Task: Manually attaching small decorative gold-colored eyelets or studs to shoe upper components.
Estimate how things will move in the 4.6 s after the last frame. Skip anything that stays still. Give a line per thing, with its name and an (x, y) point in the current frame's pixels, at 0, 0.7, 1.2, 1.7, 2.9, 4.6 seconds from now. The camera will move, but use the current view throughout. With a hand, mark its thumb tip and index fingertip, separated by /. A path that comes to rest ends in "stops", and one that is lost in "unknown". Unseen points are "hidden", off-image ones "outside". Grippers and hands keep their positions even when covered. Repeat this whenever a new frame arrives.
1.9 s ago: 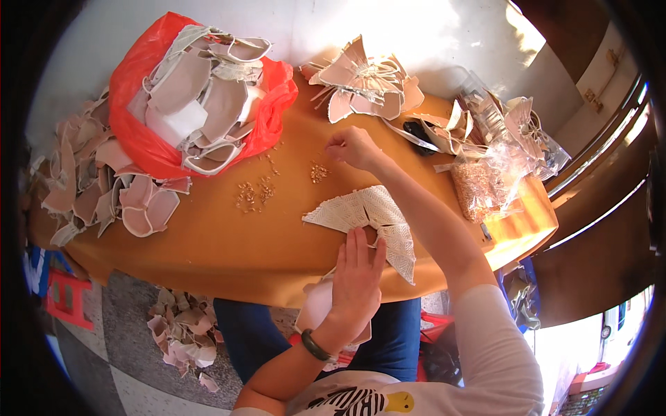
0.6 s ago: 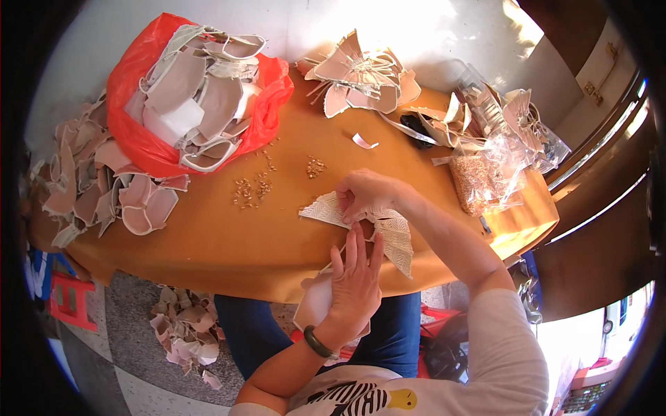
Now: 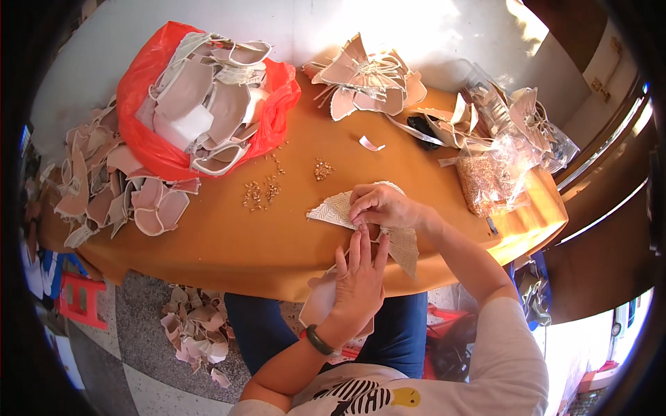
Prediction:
cream woven shoe upper with pink lining: (381, 228) (381, 228) (390, 234) (197, 38) hidden hidden
cream woven shoe upper with pink lining and corded heel piece: (452, 125) (452, 125) (452, 125) (447, 126) (440, 85) (272, 265)
left hand: (378, 283)/(384, 237) (377, 283)/(382, 236) (369, 262)/(372, 243) (178, 13)/(180, 8) (349, 241)/(339, 175) (294, 281)/(286, 270)
right hand: (360, 223)/(354, 222) (352, 223)/(351, 211) (368, 195)/(366, 194) (445, 106)/(448, 106) (531, 108)/(516, 90) (307, 281)/(302, 277)

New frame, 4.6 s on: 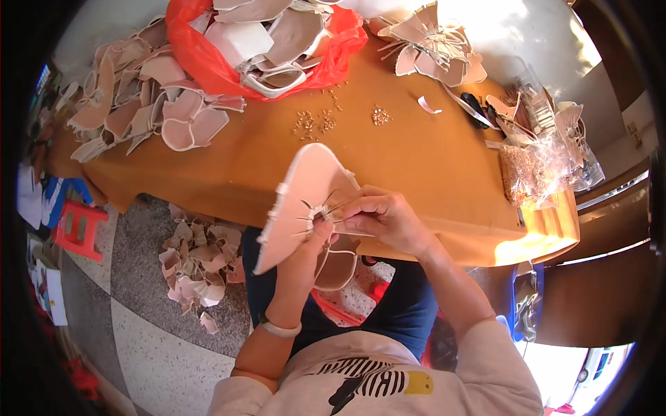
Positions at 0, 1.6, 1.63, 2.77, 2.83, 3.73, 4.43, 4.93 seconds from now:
left hand: (330, 225)/(323, 212) (336, 230)/(328, 211) (338, 230)/(329, 211) (341, 226)/(327, 209) (340, 227)/(326, 209) (331, 232)/(328, 224) (320, 222)/(320, 214) (331, 214)/(328, 206)
right hand: (347, 226)/(343, 221) (345, 222)/(345, 213) (345, 222)/(343, 212) (342, 214)/(343, 206) (341, 213)/(344, 204) (322, 140)/(324, 138) (320, 140)/(322, 139) (345, 205)/(346, 200)

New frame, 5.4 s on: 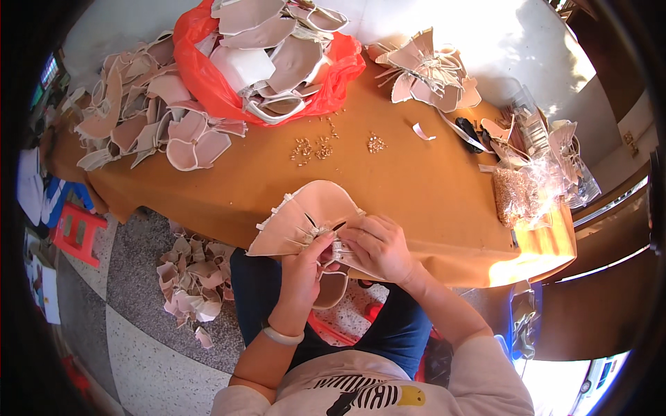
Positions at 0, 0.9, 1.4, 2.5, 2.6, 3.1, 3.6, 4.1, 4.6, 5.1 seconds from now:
cream woven shoe upper with pink lining and corded heel piece: (314, 216) (317, 220) (333, 214) (341, 217) (342, 215) (341, 219) (344, 218) (344, 222) (352, 221) (346, 220)
left hand: (328, 234)/(326, 231) (322, 239)/(319, 230) (342, 229)/(336, 219) (342, 231)/(340, 226) (342, 227)/(340, 223) (329, 229)/(333, 228) (344, 231)/(343, 229) (344, 237)/(343, 231) (340, 232)/(341, 229) (332, 231)/(331, 222)
right hand: (348, 243)/(345, 236) (339, 149)/(342, 145) (355, 220)/(350, 217) (351, 179)/(354, 181) (348, 121)/(350, 129) (334, 134)/(334, 131) (355, 224)/(351, 221) (356, 229)/(355, 223) (359, 143)/(355, 135) (346, 154)/(344, 150)

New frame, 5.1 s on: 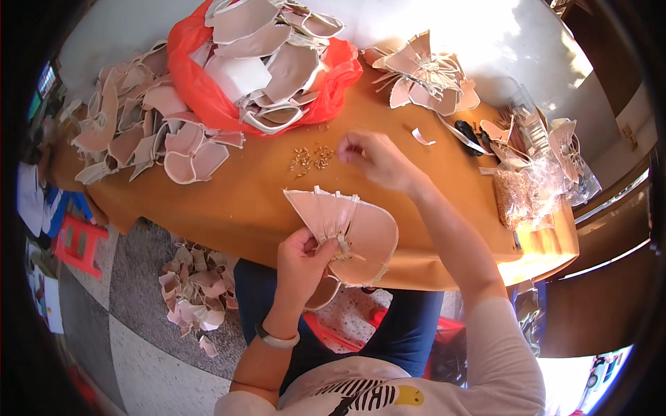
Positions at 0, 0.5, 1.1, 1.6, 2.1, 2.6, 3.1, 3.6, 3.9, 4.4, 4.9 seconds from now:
cream woven shoe upper with pink lining and corded heel piece: (348, 229) (341, 234) (352, 229) (344, 236) (360, 241) (362, 244) (369, 244) (422, 208) (407, 187) (388, 191) (393, 189)
left hand: (334, 241)/(333, 231) (340, 241)/(338, 236) (336, 236)/(334, 225) (339, 237)/(336, 229) (357, 245)/(355, 236) (358, 249)/(357, 237) (361, 254)/(359, 241) (411, 283)/(409, 242) (387, 224)/(356, 171) (373, 193)/(375, 187) (398, 225)/(405, 205)
right hand: (347, 162)/(344, 157) (344, 232)/(343, 226) (346, 149)/(347, 144) (344, 228)/(341, 224) (356, 230)/(354, 226) (359, 240)/(361, 232) (366, 244)/(363, 236) (437, 225)/(419, 229) (447, 198)/(432, 201) (417, 190)/(422, 194) (423, 166)/(423, 163)

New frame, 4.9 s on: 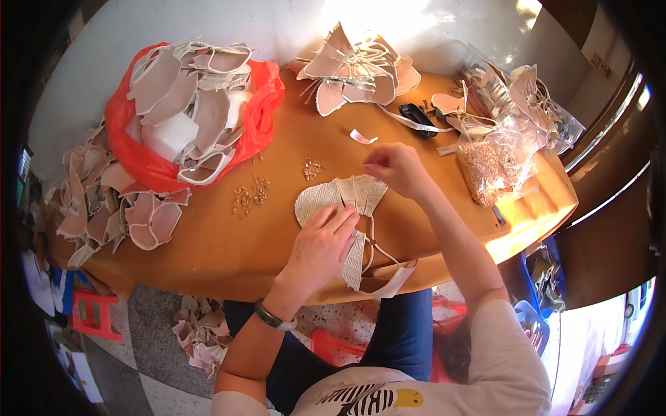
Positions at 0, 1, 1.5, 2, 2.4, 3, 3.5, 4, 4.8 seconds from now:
right hand: (367, 168)/(367, 165) (375, 204)/(372, 202) (372, 208)/(372, 202) (339, 170)/(337, 168) (319, 169)/(316, 165) (366, 205)/(363, 202) (362, 205)/(362, 200) (327, 168)/(323, 164) (356, 203)/(355, 200)

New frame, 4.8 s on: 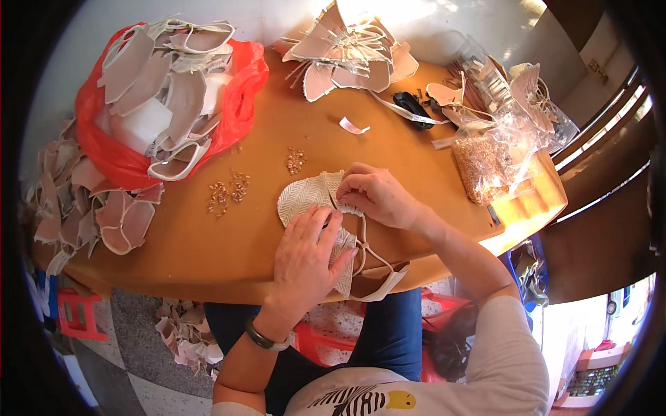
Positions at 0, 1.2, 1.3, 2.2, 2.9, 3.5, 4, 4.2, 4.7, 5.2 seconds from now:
right hand: (345, 200)/(344, 197) (329, 154)/(323, 151) (317, 140)/(311, 137) (347, 201)/(343, 199) (342, 203)/(338, 198) (345, 206)/(343, 204) (344, 211)/(342, 207) (344, 211)/(341, 207) (338, 205)/(337, 200) (310, 159)/(307, 153)

